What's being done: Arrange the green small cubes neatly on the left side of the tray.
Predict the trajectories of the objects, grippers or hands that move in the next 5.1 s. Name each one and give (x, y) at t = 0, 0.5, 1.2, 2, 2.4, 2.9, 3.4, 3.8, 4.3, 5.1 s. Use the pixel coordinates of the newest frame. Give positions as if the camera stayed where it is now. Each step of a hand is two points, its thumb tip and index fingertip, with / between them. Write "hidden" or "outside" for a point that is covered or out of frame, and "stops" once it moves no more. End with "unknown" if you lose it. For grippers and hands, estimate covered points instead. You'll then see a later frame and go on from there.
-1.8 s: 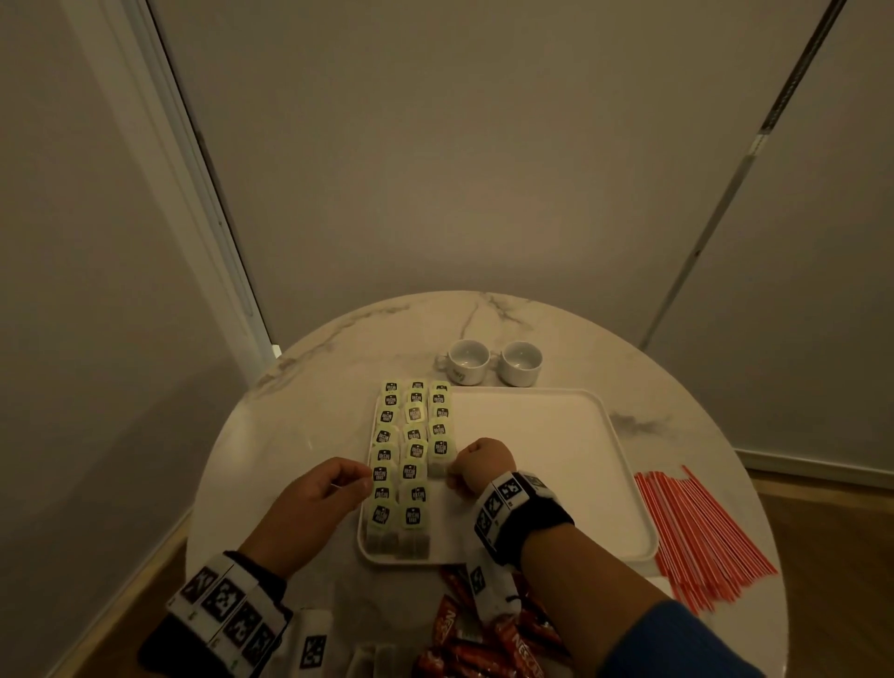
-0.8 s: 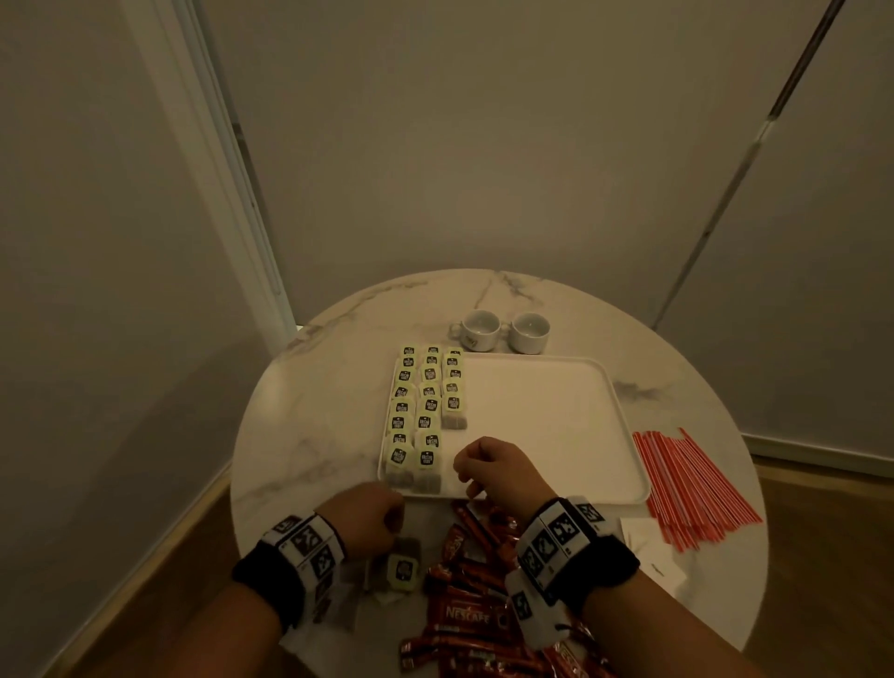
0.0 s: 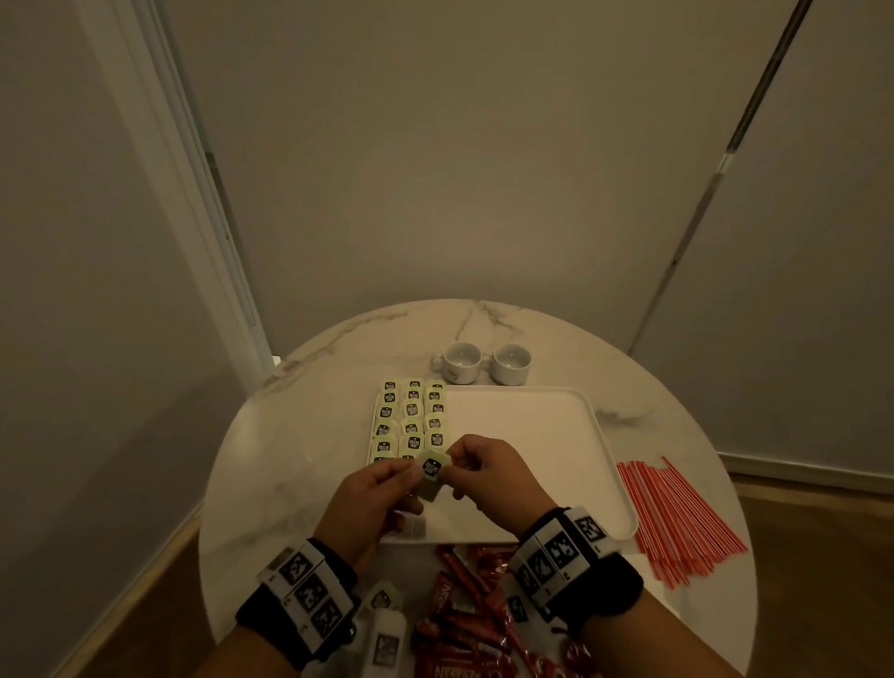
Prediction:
pale green tea bag cube with dark label: (381, 600) (381, 600) (381, 600) (381, 600) (381, 600) (381, 600) (381, 603) (397, 517) (415, 482) (428, 482)
left hand: (415, 471)/(424, 468) (418, 455)/(427, 450) (423, 457)/(428, 457) (417, 494)/(418, 485) (414, 499)/(415, 490) (400, 505)/(400, 494) (390, 596)/(392, 576) (406, 512)/(391, 499) (413, 460)/(408, 462) (418, 467)/(424, 472)
right hand: (442, 470)/(444, 470) (437, 478)/(436, 471) (434, 481)/(434, 473) (457, 474)/(453, 470) (460, 468)/(459, 474) (472, 455)/(468, 462) (419, 507)/(421, 506) (399, 530)/(406, 519) (425, 485)/(424, 487) (444, 495)/(433, 488)

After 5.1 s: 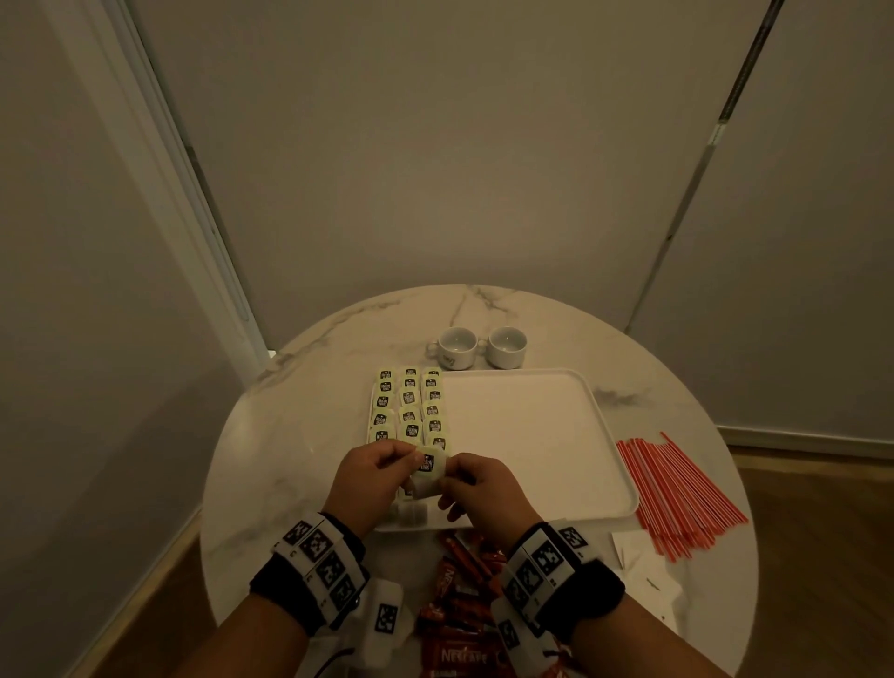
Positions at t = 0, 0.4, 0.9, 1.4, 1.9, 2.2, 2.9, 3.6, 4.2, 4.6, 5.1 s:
pale green tea bag cube with dark label: (426, 470) (429, 466) (453, 471) (440, 465) stops
pale green tea bag cube with dark label: (391, 625) (391, 625) (391, 625) (391, 625) (391, 625) (391, 625) (395, 571) (398, 514) (397, 487) (404, 481) (406, 458)
left hand: (416, 455)/(422, 459) (419, 456)/(422, 453) (397, 472)/(409, 473) (414, 496)/(422, 490) (414, 498)/(422, 493) (406, 488)/(413, 485) (394, 616)/(400, 568) (389, 520)/(389, 519) (394, 466)/(397, 470) (398, 456)/(399, 462) (392, 439)/(399, 449)
right hand: (443, 482)/(431, 475) (441, 463)/(444, 455) (462, 487)/(471, 468) (453, 475)/(459, 457) (454, 474)/(455, 465) (450, 469)/(460, 460) (381, 590)/(380, 559) (403, 537)/(396, 513) (411, 504)/(400, 512) (406, 497)/(412, 492) (413, 470)/(408, 474)

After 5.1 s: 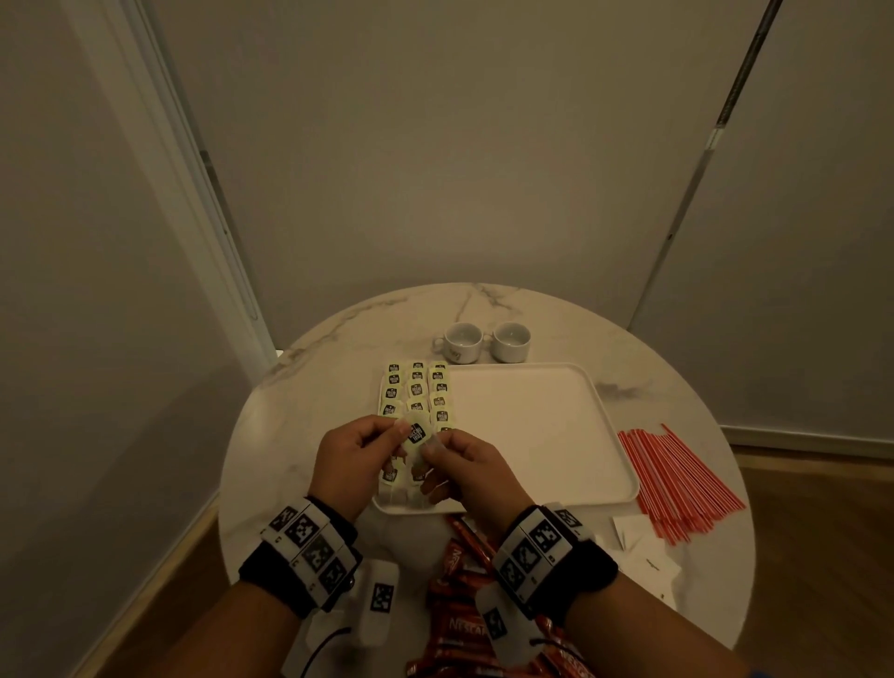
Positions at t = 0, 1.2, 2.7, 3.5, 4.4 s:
pale green tea bag cube with dark label: (416, 440) (424, 447) (447, 480) hidden (448, 482)
pale green tea bag cube with dark label: hidden hidden hidden (361, 587) (371, 528)
left hand: (402, 422)/(409, 431) (411, 430)/(419, 428) (419, 501)/(428, 486) (369, 559)/(360, 557) (350, 529)/(367, 501)
right hand: (423, 451)/(417, 456) (436, 456)/(432, 444) (465, 488)/(468, 484) (424, 480)/(425, 481) (386, 526)/(385, 529)

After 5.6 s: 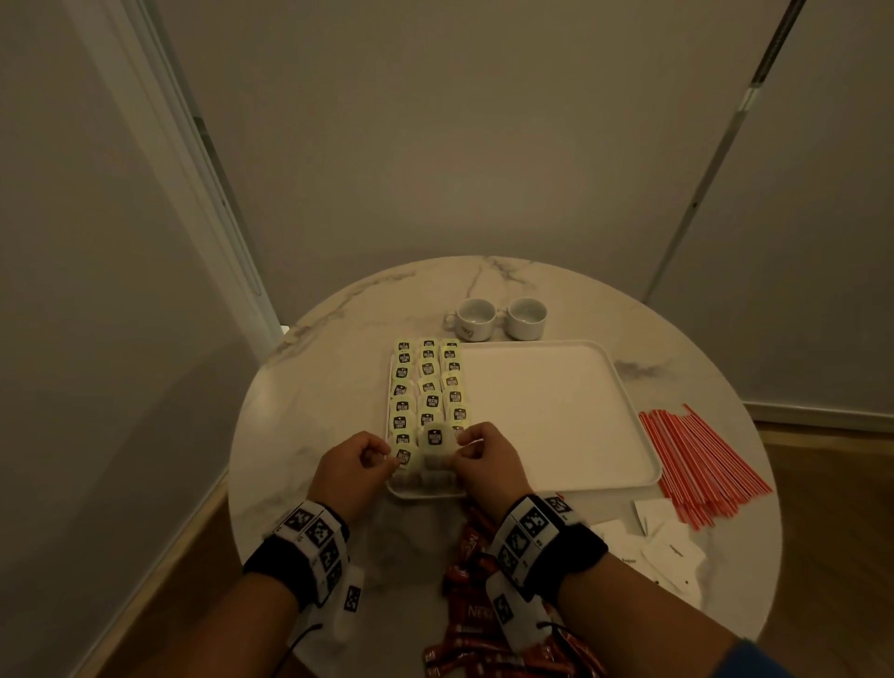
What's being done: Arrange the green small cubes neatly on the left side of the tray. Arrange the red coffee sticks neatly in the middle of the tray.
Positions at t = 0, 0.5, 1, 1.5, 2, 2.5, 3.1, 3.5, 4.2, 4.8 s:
pale green tea bag cube with dark label: (436, 443) (408, 464) stops
red Nescafe coffee stick: hidden hidden hidden hidden hidden (468, 515) (455, 413) (473, 421) (494, 419) (494, 424)
left hand: (394, 460)/(389, 455) (385, 458)/(392, 456) (405, 479)/(406, 471) (407, 476)/(410, 473) (474, 544)/(470, 519) (476, 520)/(484, 515) (468, 413)/(483, 419) (475, 436)/(486, 451) (484, 426)/(492, 433) (473, 423)/(487, 409)
right hand: (447, 458)/(457, 442) (422, 479)/(437, 462) (431, 471)/(432, 467) (429, 476)/(425, 479) (512, 461)/(512, 460) (461, 531)/(458, 513) (466, 446)/(457, 416) (477, 418)/(469, 414) (493, 419)/(492, 417) (521, 419)/(512, 412)

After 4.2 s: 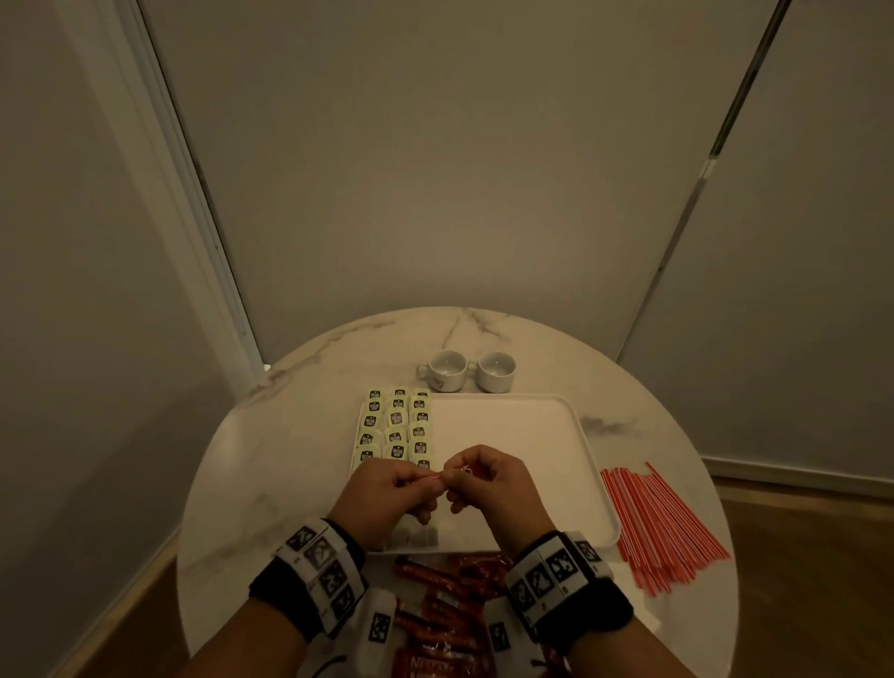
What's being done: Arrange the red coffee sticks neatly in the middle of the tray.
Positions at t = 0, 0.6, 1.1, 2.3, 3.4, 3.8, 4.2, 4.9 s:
red Nescafe coffee stick: (450, 474) (451, 479) (461, 470) (471, 532) (473, 540) stops
red Nescafe coffee stick: hidden hidden hidden hidden hidden hidden (475, 574) (459, 482)
red Nescafe coffee stick: hidden hidden hidden hidden hidden hidden (455, 580) (438, 500)
left hand: (438, 482)/(446, 489) (429, 478)/(443, 464) (421, 469)/(435, 448) (421, 511)/(434, 507) (445, 536)/(454, 525) (483, 646)/(480, 597) (459, 588)/(456, 575) (459, 515)/(475, 508)
right hand: (447, 475)/(448, 473) (478, 475)/(468, 468) (497, 470)/(488, 462) (472, 524)/(465, 522) (478, 512)/(476, 510) (495, 591)/(504, 596) (484, 575)/(487, 578) (454, 502)/(447, 497)

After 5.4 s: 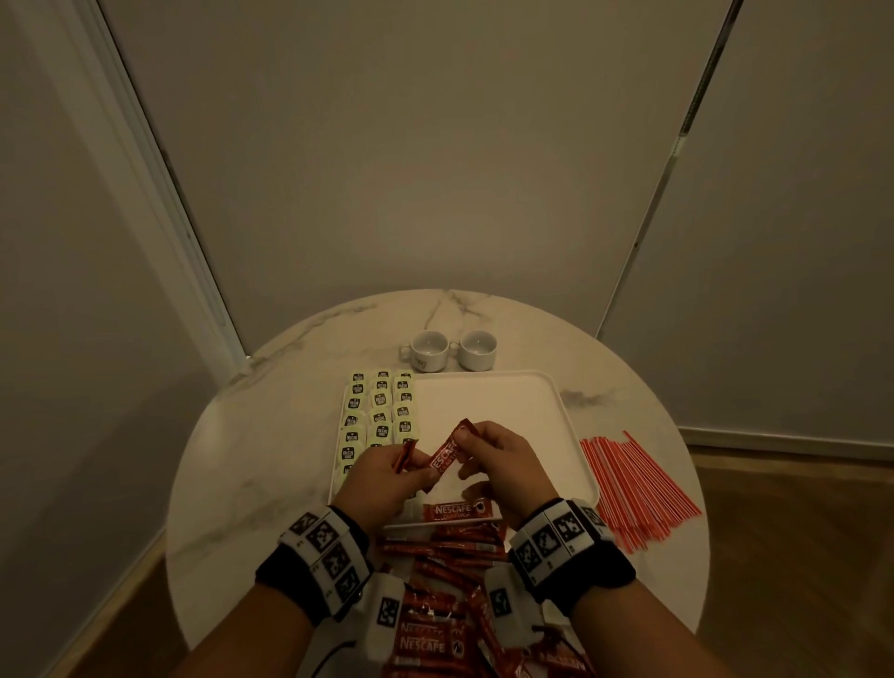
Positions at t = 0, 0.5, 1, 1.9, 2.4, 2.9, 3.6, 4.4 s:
red Nescafe coffee stick: (447, 453) (446, 457) (456, 462) (459, 449) (450, 477) (451, 494) (451, 498) (457, 489)
red Nescafe coffee stick: (405, 456) (408, 450) (412, 443) (419, 433) hidden hidden hidden (409, 469)
left hand: (432, 471)/(434, 472) (429, 469)/(429, 470) (459, 467)/(453, 478) (435, 446)/(442, 451) (419, 466)/(437, 464) (447, 537)/(468, 502) (453, 539)/(470, 507) (423, 468)/(439, 476)
right hand: (456, 434)/(455, 446) (467, 442)/(461, 458) (464, 443)/(463, 448) (475, 432)/(461, 421) (461, 468)/(450, 467) (454, 484)/(442, 488) (443, 494)/(434, 491) (438, 450)/(423, 436)

